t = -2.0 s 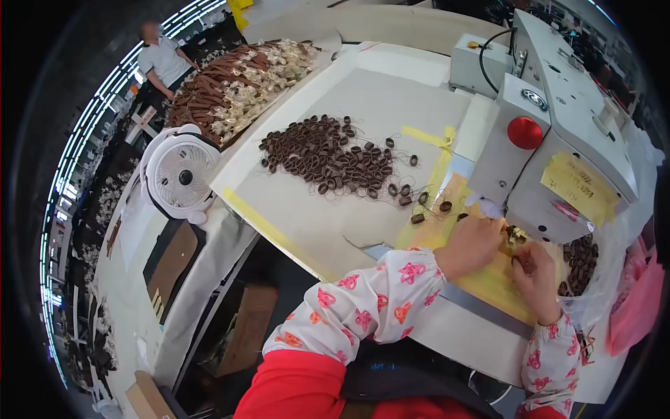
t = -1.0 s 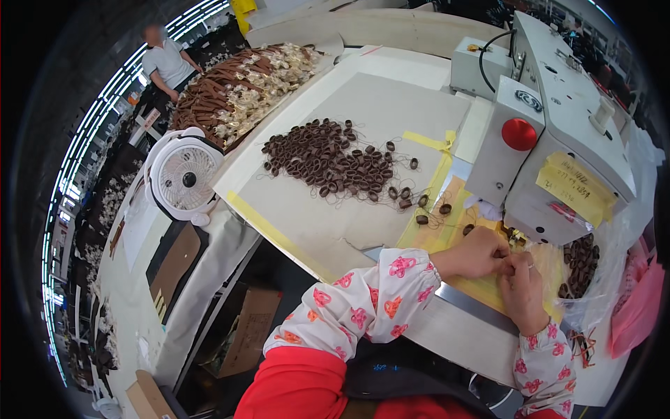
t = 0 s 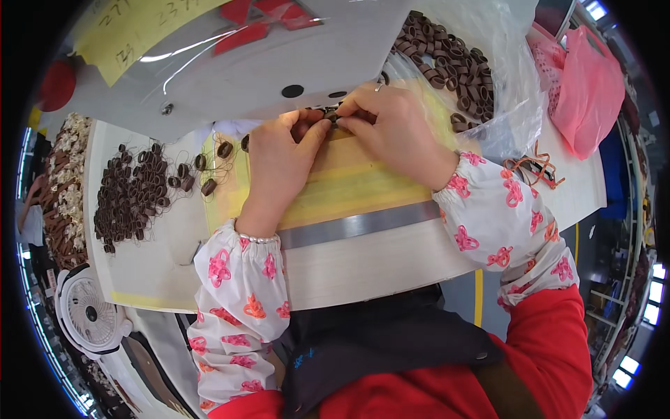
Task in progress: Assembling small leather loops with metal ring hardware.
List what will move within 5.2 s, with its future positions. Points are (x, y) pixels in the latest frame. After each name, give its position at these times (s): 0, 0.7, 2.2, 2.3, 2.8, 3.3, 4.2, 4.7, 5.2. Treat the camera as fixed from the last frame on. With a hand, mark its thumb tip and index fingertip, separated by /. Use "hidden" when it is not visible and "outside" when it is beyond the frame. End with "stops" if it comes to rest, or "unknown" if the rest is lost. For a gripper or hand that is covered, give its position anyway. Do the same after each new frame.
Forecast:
brown leather loop: (332, 118) (331, 113) (320, 111) (322, 111) (231, 163) stops
brown leather loop: hidden hidden hidden hidden (402, 103) (412, 125) (331, 124) (335, 123) (323, 117)
left hand: (325, 123)/(316, 121) (325, 118)/(315, 118) (331, 118)/(316, 117) (322, 115)/(310, 109) (352, 156)/(360, 153) (339, 139)/(337, 136) (322, 123)/(309, 129) (326, 119)/(307, 143) (320, 118)/(307, 135)
right hand: (348, 119)/(349, 113) (345, 111)/(346, 105) (357, 106)/(366, 102) (365, 109)/(375, 107) (359, 114)/(361, 112) (361, 166)/(359, 157) (350, 114)/(353, 112) (351, 111)/(359, 107) (343, 114)/(356, 105)

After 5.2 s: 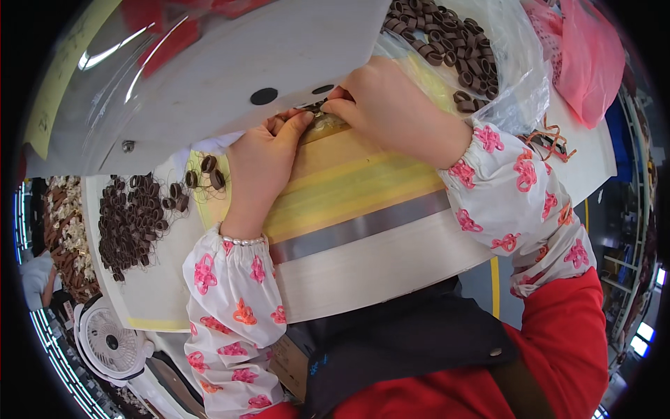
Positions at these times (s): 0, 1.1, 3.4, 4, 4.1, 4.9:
brown leather loop: hidden hidden (333, 131) (328, 119) (326, 114) (323, 106)
left hand: (309, 114)/(297, 134) (299, 157)/(319, 127) (338, 139)/(328, 134) (324, 128)/(315, 119) (320, 125)/(310, 116) (319, 112)/(304, 116)
right hand: (333, 106)/(345, 95) (351, 106)/(360, 99) (351, 141)/(326, 129) (339, 121)/(341, 108) (340, 117)/(342, 107) (335, 104)/(341, 97)

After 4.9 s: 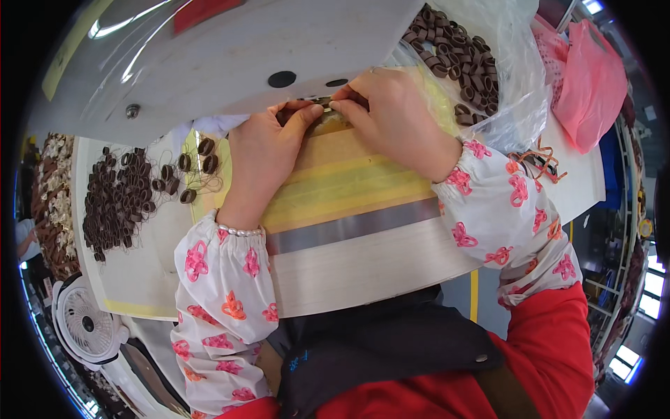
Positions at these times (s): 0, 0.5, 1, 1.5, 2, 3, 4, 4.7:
brown leather loop: hidden hidden hidden (333, 131) (327, 142) (320, 110) (323, 107) (321, 103)
left hand: (320, 109)/(305, 112) (316, 110)/(300, 114) (316, 110)/(305, 113) (327, 148)/(331, 144) (321, 128)/(324, 126) (314, 116)/(300, 124) (317, 112)/(298, 129) (311, 110)/(300, 118)
right hand: (337, 103)/(344, 97) (338, 103)/(346, 98) (340, 101)/(349, 97) (341, 119)/(347, 112) (340, 157)/(342, 146) (333, 109)/(339, 102) (342, 105)/(354, 98) (337, 103)/(352, 98)

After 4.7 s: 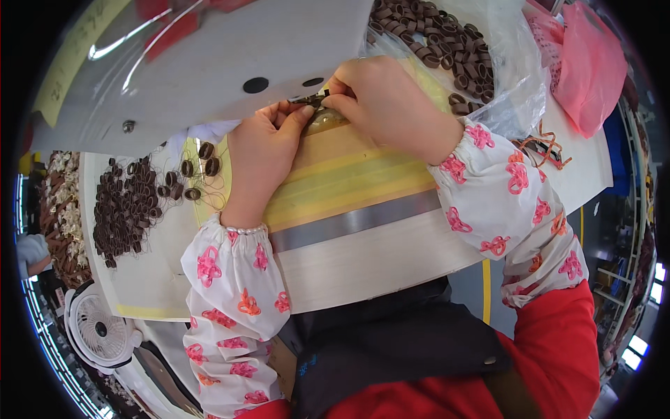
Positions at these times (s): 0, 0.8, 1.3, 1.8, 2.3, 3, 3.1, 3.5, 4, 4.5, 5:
brown leather loop: (315, 101) (202, 151) stops
brown leather loop: hidden hidden hidden (358, 106) (332, 116) (319, 118) (326, 112) (319, 105) (318, 101) stops
left hand: (305, 108)/(296, 116) (230, 155)/(225, 157) (299, 117)/(283, 111) (296, 117)/(294, 113) (321, 129)/(318, 124) (332, 122)/(319, 118) (330, 120)/(317, 115) (314, 113)/(304, 112) (308, 106)/(299, 109) (310, 108)/(295, 115) (306, 108)/(293, 114)
right hand: (331, 99)/(345, 93) (466, 70)/(465, 61) (464, 77)/(460, 74) (381, 98)/(376, 89) (336, 130)/(324, 107) (343, 124)/(341, 107) (341, 120)/(338, 106) (333, 106)/(335, 97) (330, 99)/(334, 93) (331, 98)/(337, 91) (331, 100)/(340, 95)

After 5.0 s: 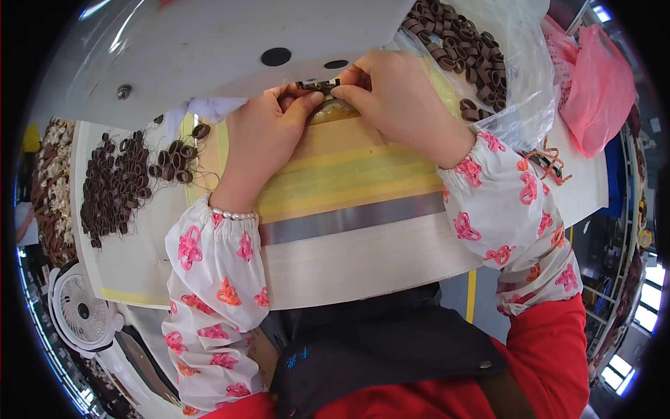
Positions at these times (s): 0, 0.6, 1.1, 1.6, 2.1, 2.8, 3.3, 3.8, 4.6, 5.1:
brown leather loop: (325, 88) (331, 88) (203, 130) (203, 130) (203, 130) (203, 130) (203, 130) (203, 130) hidden hidden
brown leather loop: hidden hidden hidden (332, 112) (330, 96) (329, 96) (323, 94) (323, 90) (238, 113) (200, 131)
brown leather loop: hidden hidden hidden hidden hidden hidden hidden hidden (464, 102) (349, 105)
left hand: (316, 96)/(301, 101) (312, 98)/(294, 100) (341, 119)/(340, 117) (322, 121)/(328, 100) (316, 105)/(303, 108) (323, 97)/(306, 108) (318, 97)/(297, 117) (317, 97)/(303, 107) (231, 134)/(228, 120) (305, 108)/(288, 101)
right hand: (344, 90)/(354, 87) (354, 91)/(365, 87) (360, 122)/(358, 116) (335, 116)/(354, 117) (346, 94)/(351, 89) (349, 90)/(354, 89) (344, 92)/(353, 92) (342, 91)/(353, 87) (469, 91)/(463, 85) (353, 102)/(353, 99)

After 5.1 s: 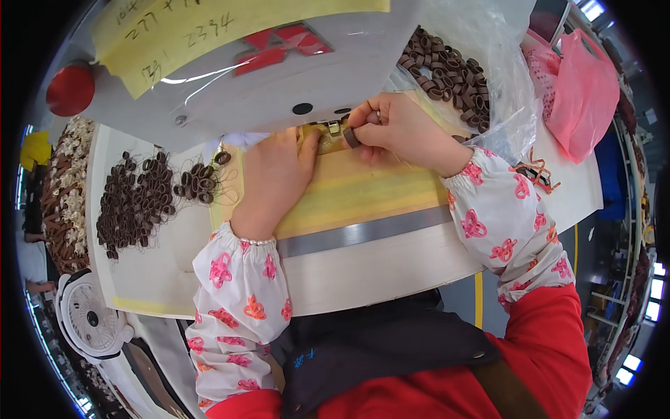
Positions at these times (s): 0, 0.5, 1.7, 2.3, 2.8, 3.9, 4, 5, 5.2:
brown leather loop: (352, 137) (350, 151) (339, 151) (336, 126) (333, 124) (329, 122) (330, 122) (228, 178) (228, 178)
left hand: (314, 140)/(299, 133) (334, 159)/(337, 139) (336, 153)/(326, 156) (330, 129)/(316, 129) (327, 126)/(315, 130) (320, 123)/(305, 129) (324, 125)/(309, 130) (329, 153)/(330, 138) (326, 151)/(325, 140)
right hand: (355, 134)/(356, 132) (355, 145)/(350, 139) (344, 155)/(341, 143) (347, 126)/(348, 119) (345, 123)/(352, 118) (345, 122)/(358, 120) (348, 122)/(360, 120) (343, 146)/(348, 143) (340, 146)/(348, 140)

